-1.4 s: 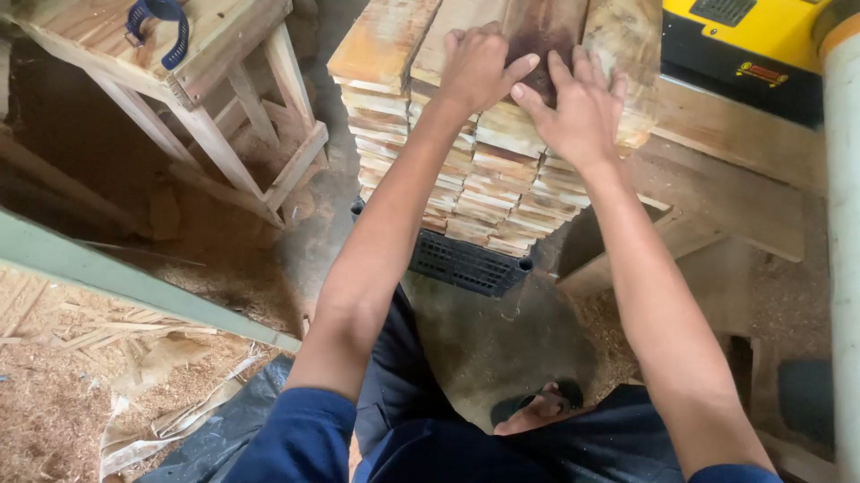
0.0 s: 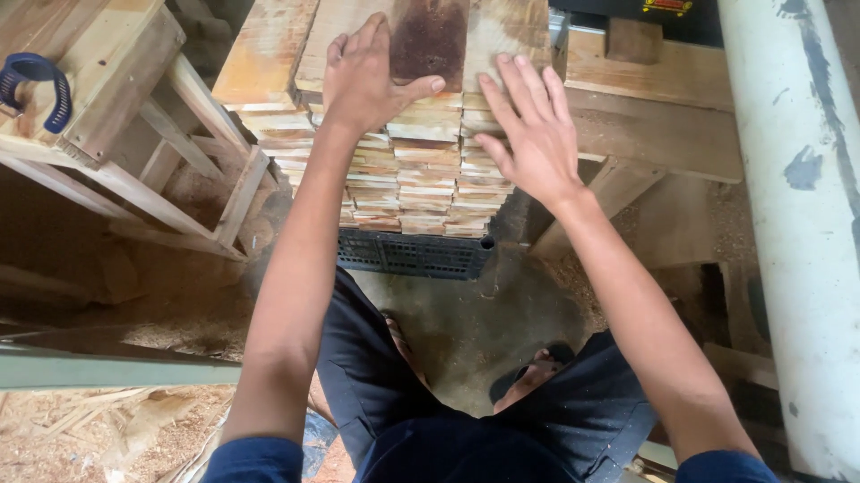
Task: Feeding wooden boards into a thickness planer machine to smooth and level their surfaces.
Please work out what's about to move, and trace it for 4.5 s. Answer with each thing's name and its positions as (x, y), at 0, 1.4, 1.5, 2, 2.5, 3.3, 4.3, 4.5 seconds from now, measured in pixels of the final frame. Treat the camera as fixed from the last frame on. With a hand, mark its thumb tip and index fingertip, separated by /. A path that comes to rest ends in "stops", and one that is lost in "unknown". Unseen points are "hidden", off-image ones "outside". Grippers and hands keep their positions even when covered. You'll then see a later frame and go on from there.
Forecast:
dark brown wooden board: (634, 40) (632, 59) (631, 61) (622, 90) (603, 12) outside (346, 16) (349, 21)
left hand: (446, 82)/(384, 19) (659, 109)/(616, 58) (654, 114)/(616, 61) (628, 148)/(577, 112) (608, 76)/(559, 33) (347, 28)/(334, 17) (337, 39)/outside (338, 36)/outside
right hand: (471, 135)/(483, 74) (616, 114)/(651, 63) (615, 120)/(649, 66) (596, 163)/(637, 119) (569, 113)/(621, 54) (345, 105)/(347, 50) (328, 89)/(358, 29) (336, 91)/(347, 35)

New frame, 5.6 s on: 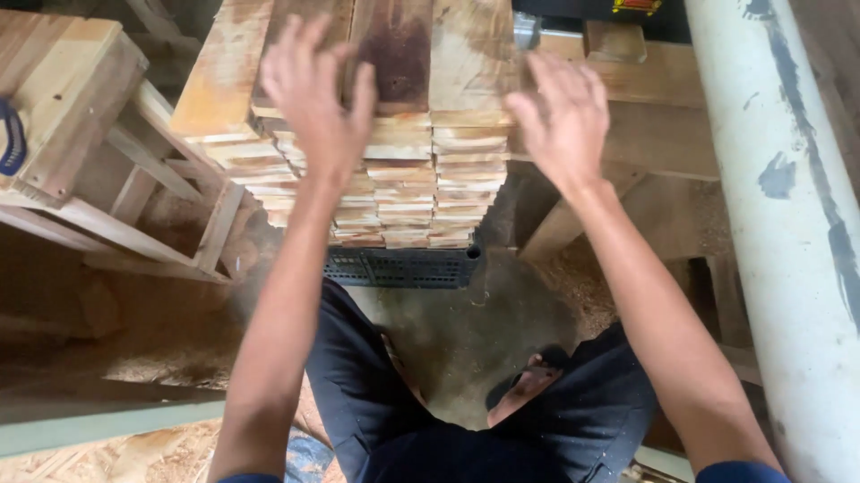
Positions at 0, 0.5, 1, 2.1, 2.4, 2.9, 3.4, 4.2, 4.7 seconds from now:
reddish-brown board with pale end: (615, 40) (615, 40) (615, 40) (610, 100) (609, 113) (459, 3) outside (253, 40) (240, 47)
left hand: (367, 61)/(356, 43) (626, 133)/(611, 112) (629, 118)/(593, 72) (609, 176)/(592, 125) (611, 189)/(594, 140) (462, 91)/(441, 38) (170, 58)/(119, 10) (230, 77)/(208, 34) (284, 56)/(272, 72)
right hand: (511, 93)/(527, 53) (618, 115)/(649, 102) (612, 120)/(666, 76) (637, 137)/(639, 138) (633, 161)/(629, 152) (493, 67)/(481, 48) (201, 54)/(241, 17) (231, 143)/(228, 51) (294, 130)/(296, 61)

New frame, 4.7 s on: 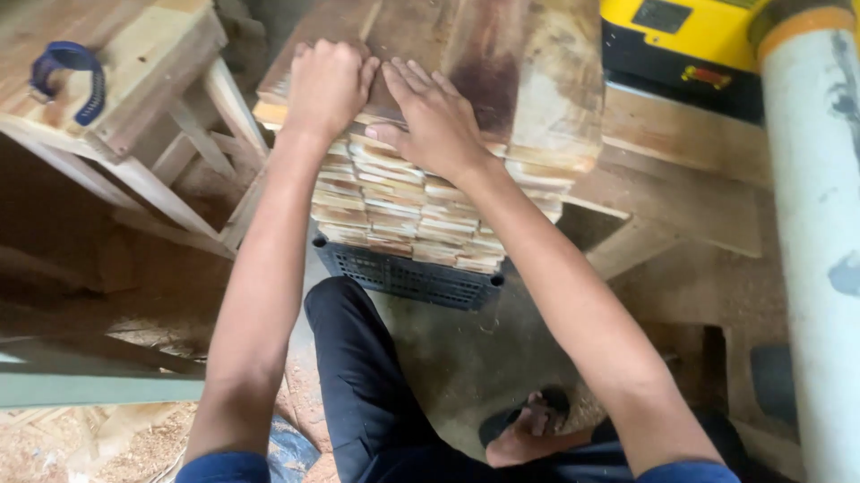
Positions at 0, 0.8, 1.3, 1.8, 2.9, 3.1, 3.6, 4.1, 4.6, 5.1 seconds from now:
pale tan wooden board: hidden (694, 109) (694, 109) (689, 120) (678, 138) (676, 147) (685, 164) (610, 62) (382, 48) (339, 26)
left hand: (374, 59)/(357, 71) (629, 213)/(628, 185) (670, 164)/(634, 129) (668, 177)/(646, 106) (650, 195)/(646, 136) (648, 213)/(640, 152) (672, 244)/(660, 178) (621, 123)/(618, 57) (354, 52)/(329, 34) (285, 37)/(277, 1)
right hand: (370, 131)/(386, 66) (642, 209)/(679, 200) (669, 168)/(717, 163) (718, 146)/(730, 143) (661, 176)/(701, 169) (654, 195)/(694, 183) (684, 218)/(709, 207) (631, 108)/(649, 67) (381, 79)/(422, 40) (298, 89)/(344, 26)

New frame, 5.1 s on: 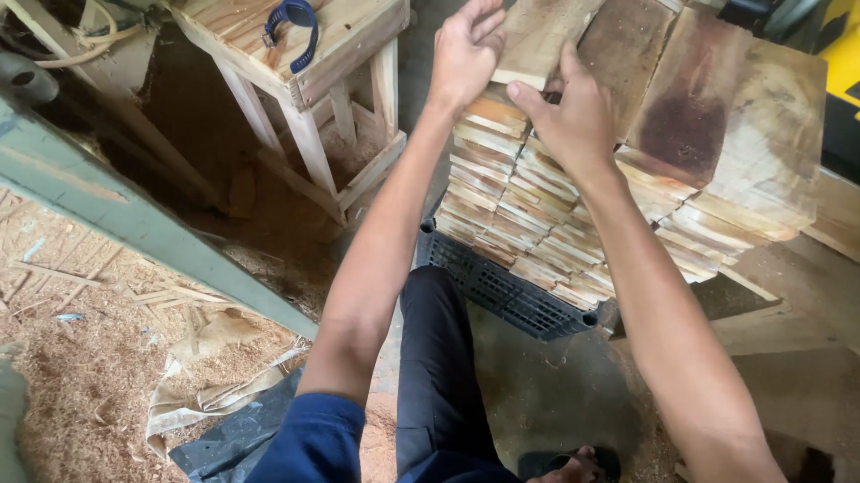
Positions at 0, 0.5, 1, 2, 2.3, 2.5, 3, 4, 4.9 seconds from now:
brown wooden board: hidden hidden outside outside outside outside outside (857, 250) (774, 64)
left hand: (500, 34)/(505, 0) (519, 41)/(491, 36) (520, 38)/(488, 24) (836, 287)/(858, 272) (839, 292)/(846, 259) outside/(839, 215) (846, 290)/(852, 194) (819, 328)/(819, 248) (773, 177)/(745, 55)
right hand: (511, 85)/(571, 36) (522, 96)/(542, 56) (524, 90)/(540, 57) (834, 266)/outside (830, 288)/outside (852, 265)/outside (824, 276)/outside (845, 306)/outside (787, 146)/(805, 118)

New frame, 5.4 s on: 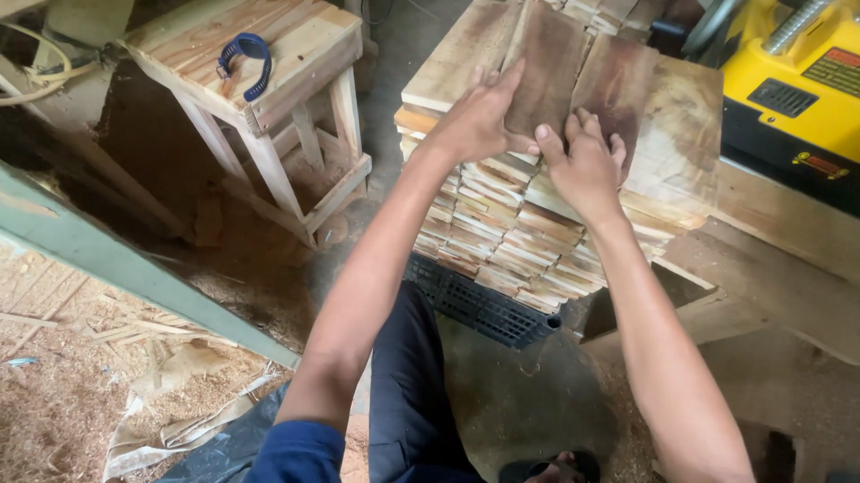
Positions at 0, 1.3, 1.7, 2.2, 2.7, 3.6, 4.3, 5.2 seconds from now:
brown wooden board: (543, 74) (517, 95) stops
red-brown streaked wooden board: hidden hidden (804, 185) (804, 185) (799, 212) (780, 249) (795, 252) (699, 117)
left hand: (543, 154)/(522, 61) (728, 308)/(737, 294) (755, 261)/(742, 219) (772, 244)/(741, 173) (770, 251)/(752, 181) (764, 300)/(749, 219) (777, 285)/(724, 232) (711, 129)/(645, 148)
right hand: (543, 126)/(567, 116) (767, 259)/(781, 252) (762, 252)/(794, 258) (757, 230)/(835, 224) (755, 230)/(849, 217) (730, 276)/(787, 256) (733, 296)/(789, 283) (656, 163)/(707, 129)

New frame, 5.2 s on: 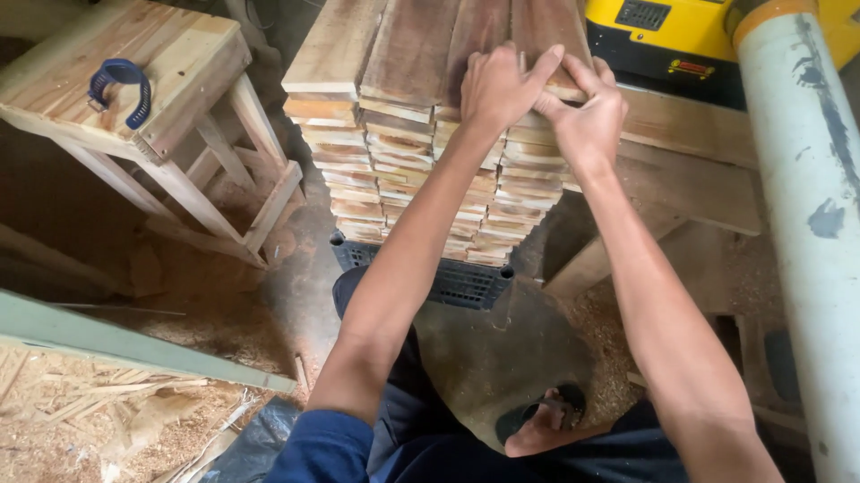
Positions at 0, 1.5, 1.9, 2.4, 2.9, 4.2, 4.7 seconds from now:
red-brown streaked wooden board: (548, 40) (480, 59) (477, 69) stops
light cream wooden board: hidden (707, 83) (707, 83) (707, 83) (726, 83) (702, 116) (599, 59)
left hand: (560, 48)/(519, 82) (512, 87)/(487, 106) (663, 207)/(662, 182) (673, 163)/(638, 123) (668, 196)/(652, 122) (669, 195)/(643, 121) (598, 112)/(569, 66)
right hand: (527, 92)/(561, 51) (535, 124)/(553, 91) (663, 179)/(686, 172) (661, 161)/(711, 162) (643, 179)/(698, 151) (683, 168)/(685, 157) (606, 76)/(628, 70)

